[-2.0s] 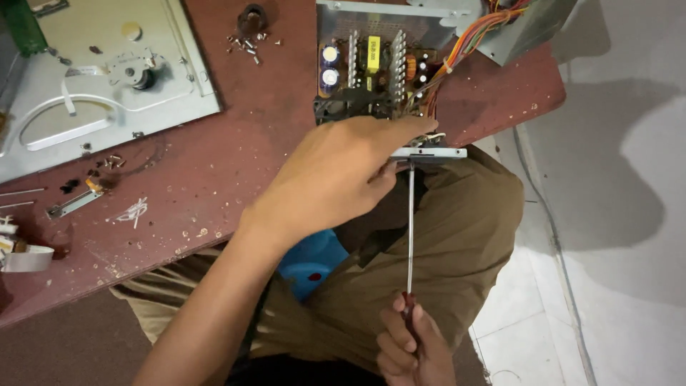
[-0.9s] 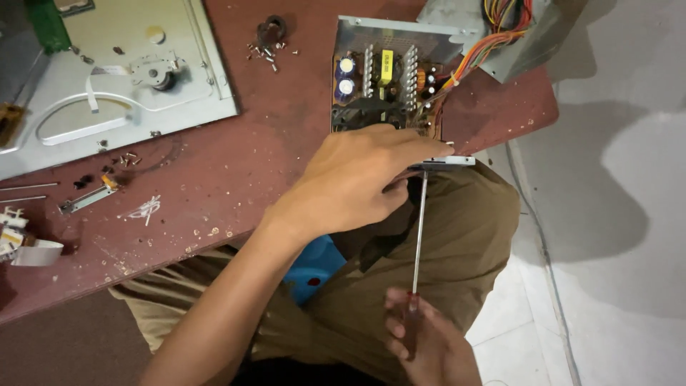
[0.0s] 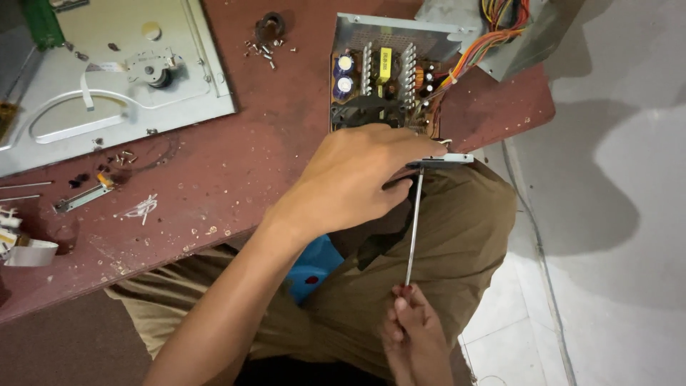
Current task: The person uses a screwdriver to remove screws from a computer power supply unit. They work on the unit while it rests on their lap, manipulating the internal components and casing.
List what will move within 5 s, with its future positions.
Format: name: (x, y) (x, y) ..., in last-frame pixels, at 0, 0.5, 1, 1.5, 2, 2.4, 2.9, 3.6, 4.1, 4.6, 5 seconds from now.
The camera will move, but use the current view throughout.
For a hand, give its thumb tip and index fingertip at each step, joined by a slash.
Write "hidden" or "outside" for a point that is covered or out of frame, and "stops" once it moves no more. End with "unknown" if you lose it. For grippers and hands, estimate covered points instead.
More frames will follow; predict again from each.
red-handled screwdriver: (411, 261) (410, 261) (411, 261) (408, 261) (407, 263) (411, 263) (414, 264) (409, 263) (409, 266) (434, 280) (451, 275)
left hand: (400, 178)/(441, 150) (402, 181)/(443, 156) (396, 170)/(440, 154) (399, 163)/(436, 139) (397, 169)/(435, 146) (397, 166)/(440, 139) (394, 167)/(443, 141) (407, 218)/(411, 209) (414, 175)/(430, 179) (420, 177)/(425, 180) (409, 178)/(426, 183)
right hand: (398, 300)/(396, 293) (413, 299)/(391, 286) (409, 301)/(397, 302) (399, 309)/(390, 302) (398, 307)/(402, 294) (397, 309)/(395, 293) (401, 302)/(403, 297) (405, 310)/(394, 297) (406, 311)/(407, 300) (432, 332)/(437, 315) (447, 315)/(448, 305)

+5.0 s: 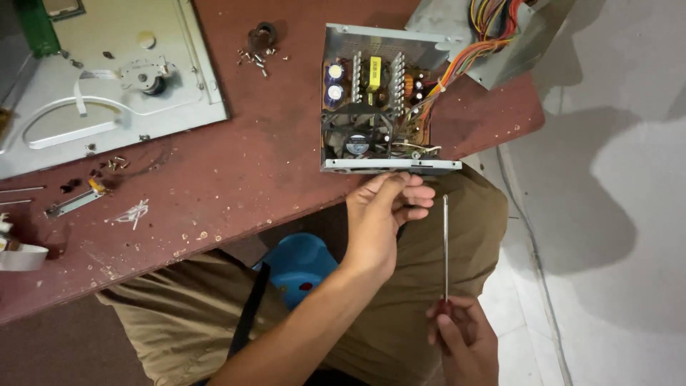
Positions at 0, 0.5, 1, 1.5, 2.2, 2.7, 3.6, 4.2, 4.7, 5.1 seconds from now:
red-handled screwdriver: (446, 276) (450, 269) (446, 258) (442, 258) (446, 264) (445, 267) (432, 262) stops
small dark screw: (406, 176) (413, 174) hidden hidden (280, 121) stops
left hand: (403, 177)/(419, 182) (412, 178)/(416, 179) (338, 216)/(344, 217) (272, 133)/(263, 147) (424, 173)/(464, 154) (415, 159)/(454, 166) (415, 159)/(456, 160) (414, 164)/(449, 169) stops
right hand: (442, 315)/(443, 306) (445, 307)/(445, 298) (442, 294)/(440, 287) (439, 298)/(437, 287) (456, 296)/(434, 294) (454, 299)/(431, 297) (439, 301)/(416, 287) (417, 307)/(419, 294) (431, 295)/(427, 292) (426, 292)/(428, 292)

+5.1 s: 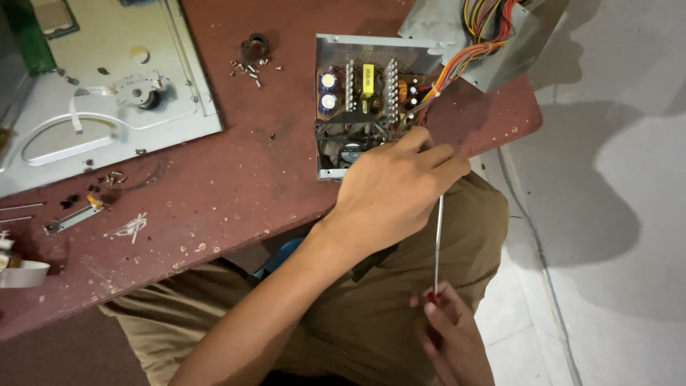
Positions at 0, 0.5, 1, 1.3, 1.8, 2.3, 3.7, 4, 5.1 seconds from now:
left hand: (410, 173)/(444, 178) (411, 173)/(442, 181) (410, 171)/(448, 172) (408, 175)/(446, 174) (404, 179)/(450, 170) (403, 178)/(443, 176) (420, 174)/(461, 151) (411, 173)/(427, 179) (407, 175)/(424, 181)
right hand: (426, 301)/(429, 300) (424, 305)/(418, 301) (432, 304)/(411, 309) (439, 304)/(419, 295) (432, 310)/(410, 319) (447, 298)/(433, 305) (424, 308)/(433, 304) (424, 305)/(433, 302) (447, 302)/(415, 313)

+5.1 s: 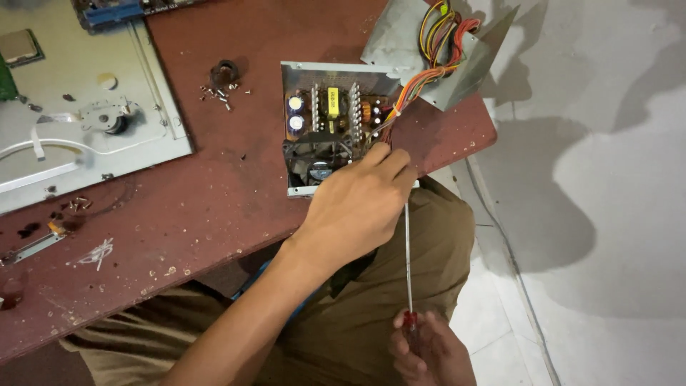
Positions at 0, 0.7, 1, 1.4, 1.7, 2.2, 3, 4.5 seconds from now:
red-handled screwdriver: (408, 283) (403, 284) (402, 281) (408, 287) (415, 286) (419, 298) (387, 271) (373, 288)
left hand: (378, 189)/(394, 194) (379, 193)/(397, 194) (376, 194)/(395, 195) (375, 195)/(393, 197) (392, 206)/(433, 168) (310, 196)/(308, 184) (295, 192)/(290, 168) (403, 201)/(398, 169)
right hand: (425, 311)/(396, 324) (398, 324)/(395, 318) (402, 313)/(393, 309) (395, 319)/(404, 313) (400, 324)/(409, 317) (409, 354)/(416, 336) (387, 304)/(383, 299) (378, 313)/(364, 318)

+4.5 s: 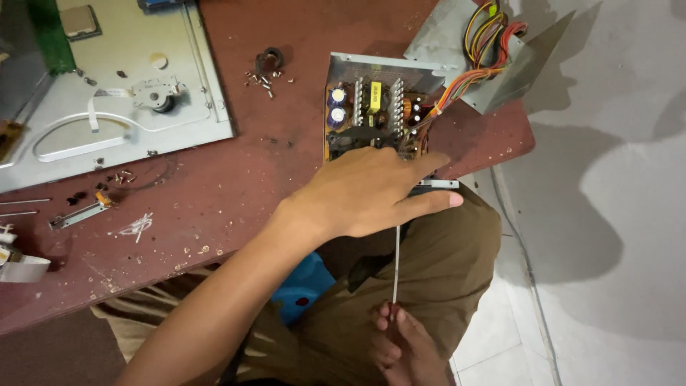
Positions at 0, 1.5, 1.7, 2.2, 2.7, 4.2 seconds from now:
red-handled screwdriver: (396, 285) (407, 287) (396, 287) (416, 275) (400, 274) (412, 271)
left hand: (454, 197)/(442, 165) (457, 198)/(419, 188) (457, 203)/(426, 186) (454, 190)/(428, 172) (454, 190)/(419, 183) (454, 188)/(419, 179)
right hand: (399, 311)/(385, 314) (421, 317)/(401, 304) (403, 308)/(388, 310) (418, 298)/(405, 285) (401, 304)/(393, 286) (412, 297)/(407, 296)

